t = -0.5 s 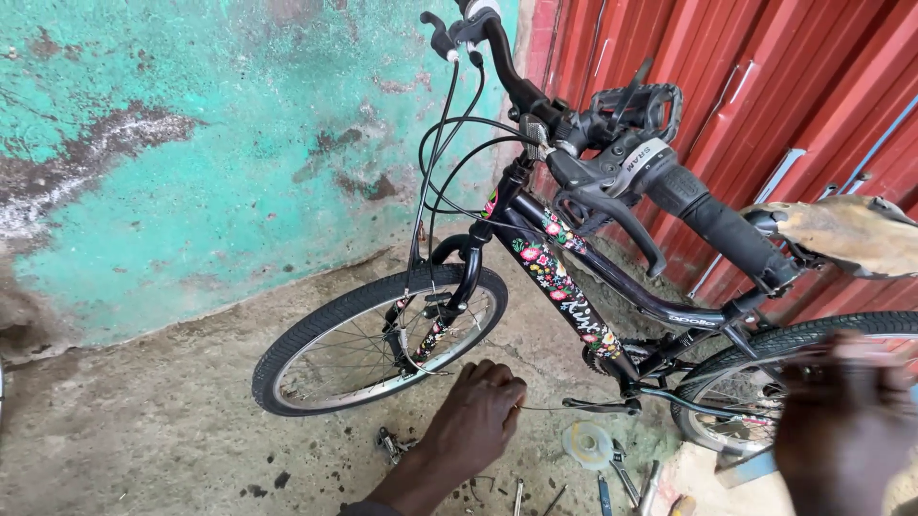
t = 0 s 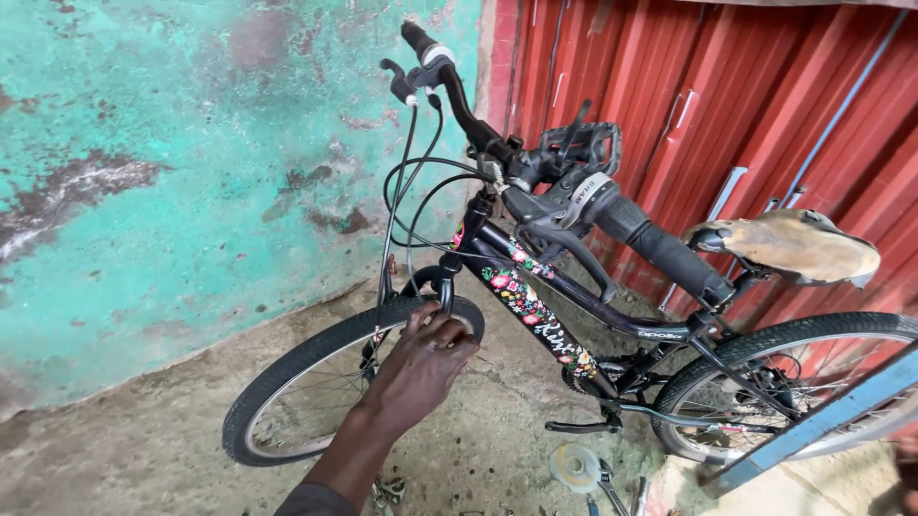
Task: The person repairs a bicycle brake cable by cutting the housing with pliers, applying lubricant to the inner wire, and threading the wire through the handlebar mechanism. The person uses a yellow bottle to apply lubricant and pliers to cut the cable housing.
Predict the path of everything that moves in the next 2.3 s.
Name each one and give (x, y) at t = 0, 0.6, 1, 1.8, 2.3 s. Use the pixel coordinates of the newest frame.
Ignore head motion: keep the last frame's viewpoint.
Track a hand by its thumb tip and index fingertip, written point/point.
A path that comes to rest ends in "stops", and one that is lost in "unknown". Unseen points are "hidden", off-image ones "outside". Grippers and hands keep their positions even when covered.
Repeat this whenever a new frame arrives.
thin brake cable with black housing: (485, 360) (520, 351) (510, 345) stops
left hand: (459, 357)/(469, 350) (493, 346)/(498, 339) (499, 349)/(499, 331) (486, 349)/(505, 341) (490, 354)/(507, 344)

